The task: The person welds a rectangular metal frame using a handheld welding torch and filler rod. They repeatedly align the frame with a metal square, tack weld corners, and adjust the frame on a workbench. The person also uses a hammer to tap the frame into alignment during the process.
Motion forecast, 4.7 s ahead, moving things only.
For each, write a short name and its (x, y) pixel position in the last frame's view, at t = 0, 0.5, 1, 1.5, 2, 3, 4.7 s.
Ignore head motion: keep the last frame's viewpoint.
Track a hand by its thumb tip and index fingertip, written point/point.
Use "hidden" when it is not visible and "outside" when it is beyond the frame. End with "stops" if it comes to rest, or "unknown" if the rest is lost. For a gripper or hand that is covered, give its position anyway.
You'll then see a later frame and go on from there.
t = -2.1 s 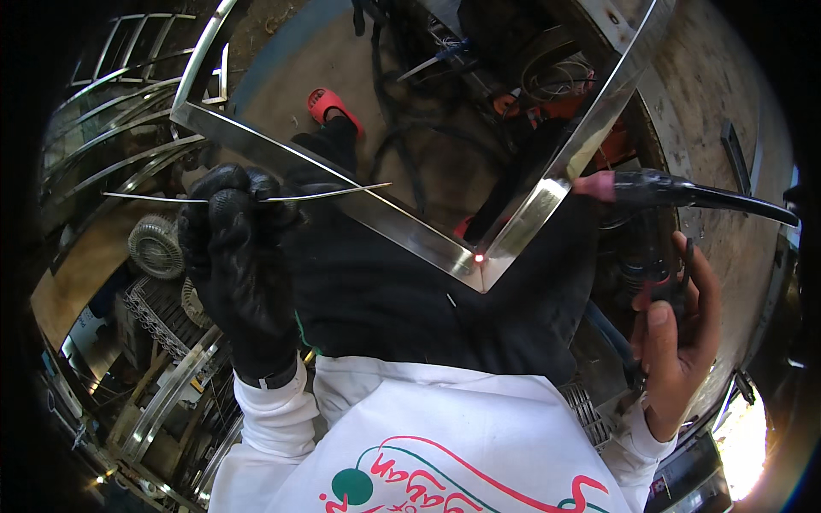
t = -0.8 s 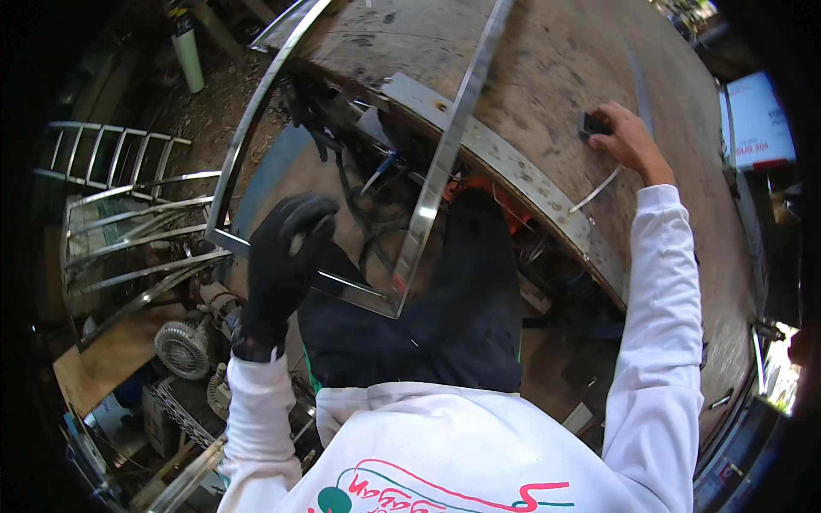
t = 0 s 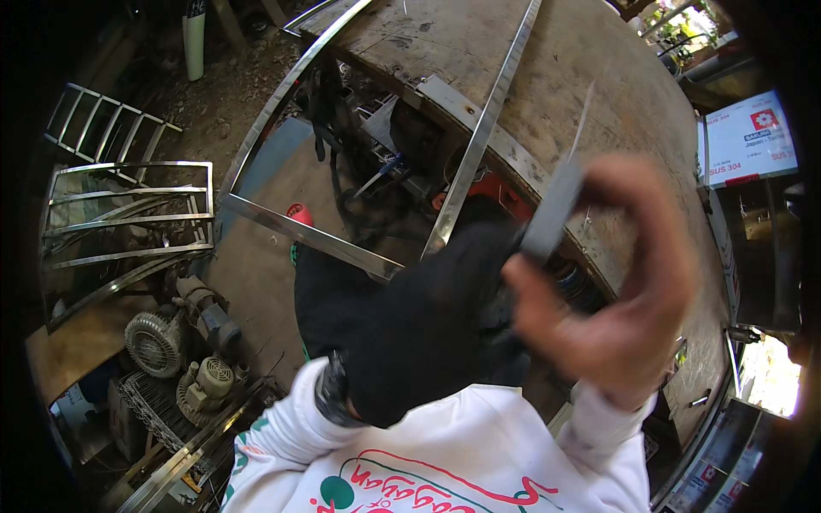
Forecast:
rectangular steel frame: (485, 128) (485, 128) (485, 128) (485, 128) (478, 149) (477, 141) (481, 129)
metal try square: (554, 205) (495, 314) (453, 268) (451, 270) (450, 272) (447, 265) (447, 265)
left hand: (500, 320)/(502, 254) (401, 347)/(396, 333) (370, 295)/(359, 276) (348, 298)/(322, 273) (364, 297)/(389, 247) (356, 286)/(384, 251) (354, 304)/(383, 258)
right hand: (549, 253)/(586, 166) (539, 294)/(545, 280) (449, 286)/(454, 301) (449, 286)/(452, 304) (451, 286)/(453, 303) (445, 283)/(447, 300) (444, 290)/(446, 305)

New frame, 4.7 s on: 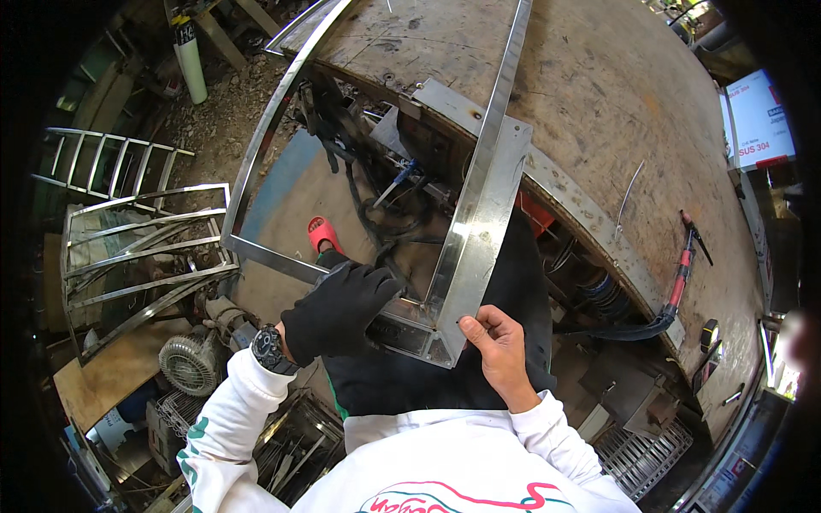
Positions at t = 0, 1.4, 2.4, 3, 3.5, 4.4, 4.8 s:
rectangular steel frame: (488, 139) (484, 147) (491, 124) (447, 55) (460, 20) (422, 32) (418, 18)
metal try square: (467, 285) (466, 284) (477, 293) (179, 294) (244, 277) (293, 270) (292, 272)
left hand: (372, 334)/(397, 286) (380, 341)/(402, 283) (409, 317)/(423, 272) (229, 329)/(228, 321) (290, 316)/(287, 303) (323, 316)/(319, 302) (322, 318)/(319, 303)
right hand: (463, 317)/(467, 330) (464, 315)/(468, 325) (489, 310)/(494, 323) (304, 254)/(305, 227) (420, 323)/(413, 294) (384, 345)/(369, 287) (384, 344)/(369, 288)

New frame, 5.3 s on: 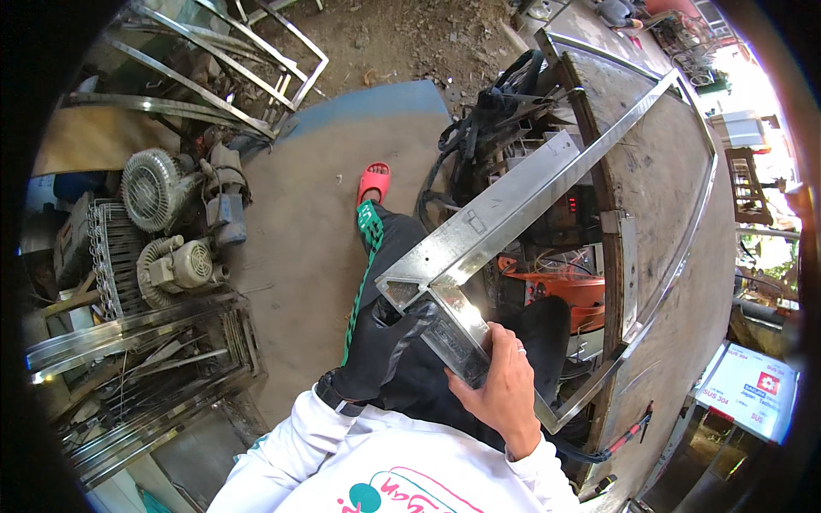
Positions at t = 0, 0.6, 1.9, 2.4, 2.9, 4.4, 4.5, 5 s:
rectangular steel frame: (686, 237) (689, 307) hidden hidden (747, 340) (598, 227) (602, 243) (625, 309)
metal try square: (436, 254) (543, 301) (644, 364) (644, 364) (644, 364) (644, 364) (648, 363) (691, 427)
left hand: (421, 314)/(420, 292) (468, 392)/(471, 378) unknown
right hand: (456, 371)/(491, 324) (492, 401)/(529, 373) unknown

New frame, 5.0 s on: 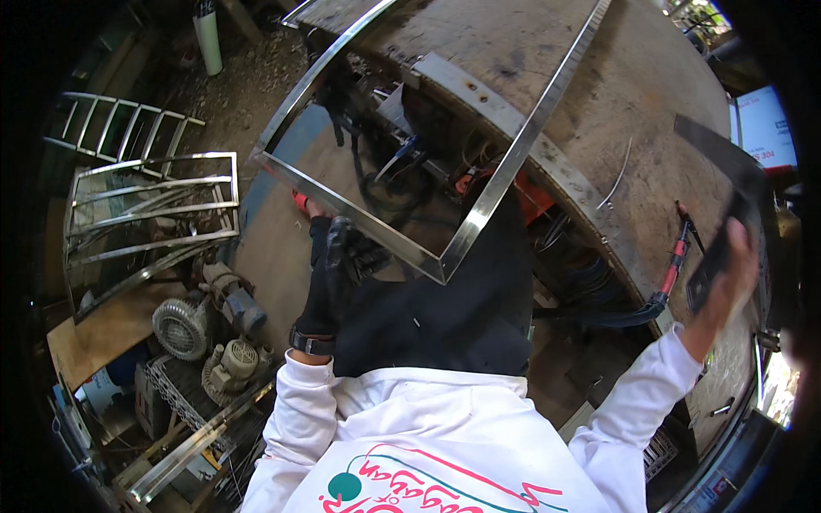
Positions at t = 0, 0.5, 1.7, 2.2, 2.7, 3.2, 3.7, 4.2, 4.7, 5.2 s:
rectangular steel frame: (532, 128) (518, 148) (527, 124) (528, 124) (526, 126) (522, 123) (536, 108) (520, 129) (516, 133) (523, 126)
metal try square: (741, 199) (640, 271) (472, 262) (471, 264) (478, 264) (470, 262) (470, 245) (476, 276) (470, 273) (467, 270)
red-handled welding torch: (679, 250) (679, 250) (679, 250) (679, 250) (679, 250) (679, 250) (680, 251) (702, 252) (669, 137) (674, 156)
left hand: (335, 230)/(364, 226) (496, 352)/(500, 323) (384, 285)/(391, 222) (373, 268)/(396, 235) (375, 275)/(393, 237) (375, 254)/(388, 241) (370, 265)/(389, 239) (377, 265)/(406, 230) (380, 250)/(433, 222) (376, 251)/(421, 233)
right hand: (738, 225)/(736, 212) (601, 330)/(583, 297) (463, 285)/(462, 296) (462, 288)/(465, 302) (466, 289)/(465, 299) (456, 292)/(459, 303) (677, 266)/(677, 261) (693, 253)/(693, 255) (679, 132)/(682, 96) (690, 139)/(691, 117)

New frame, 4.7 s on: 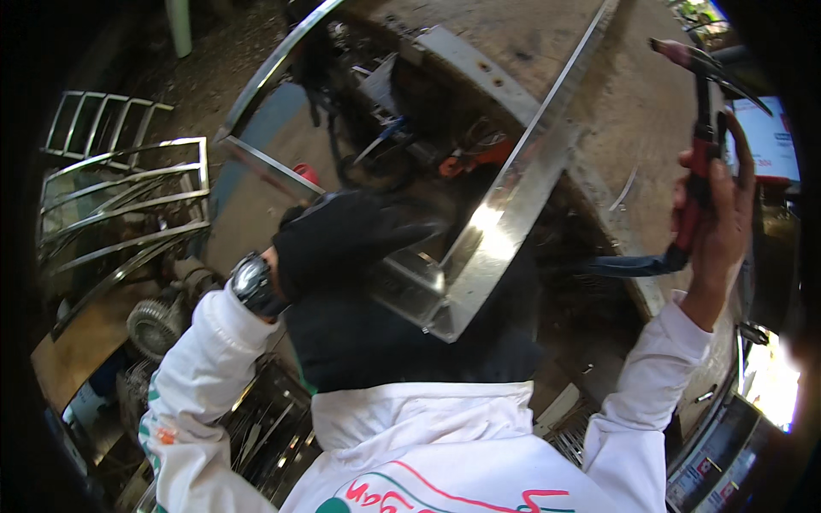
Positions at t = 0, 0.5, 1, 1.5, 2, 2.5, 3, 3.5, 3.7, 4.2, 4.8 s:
rectangular steel frame: (539, 126) (543, 119) (543, 118) (550, 111) (556, 104) (547, 116) (543, 121) stops
red-handled welding torch: (700, 154) (706, 173) (568, 201) (569, 197) (572, 198) (570, 193) stops
left hand: (378, 253)/(443, 223) (372, 253)/(426, 233) (371, 280)/(415, 243) (368, 281)/(403, 241) (375, 275)/(403, 239) (376, 282)/(402, 237) (370, 290)/(410, 234) (364, 290)/(409, 240) (368, 289)/(413, 240) stops
right hand: (720, 159)/(720, 118) (728, 167)/(723, 139) (534, 201)/(549, 203) (537, 196)/(553, 201) (539, 195)/(554, 198) (538, 193)/(552, 192) stops

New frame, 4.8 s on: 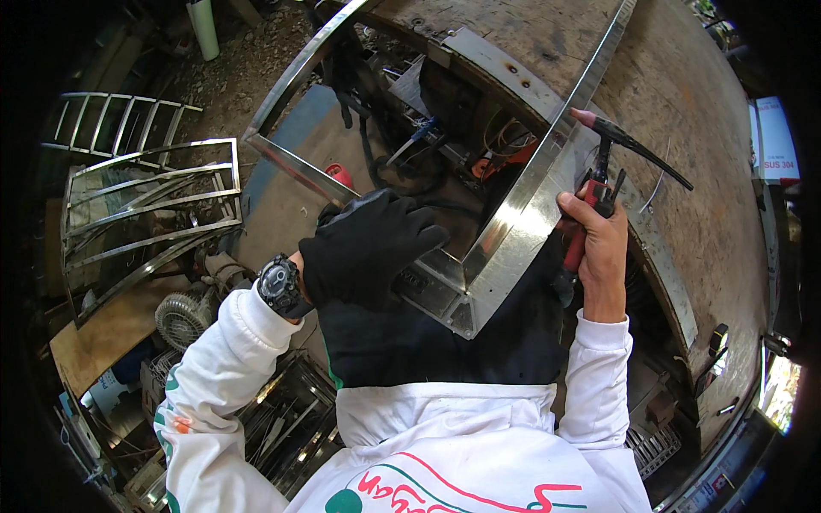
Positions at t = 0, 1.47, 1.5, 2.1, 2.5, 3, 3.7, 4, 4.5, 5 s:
left hand: (394, 291)/(443, 236) (394, 288)/(435, 250) (393, 287)/(434, 250) (405, 278)/(435, 244) (406, 290)/(432, 248) (404, 296)/(443, 250) (407, 293)/(436, 246) (402, 298)/(437, 247) stops

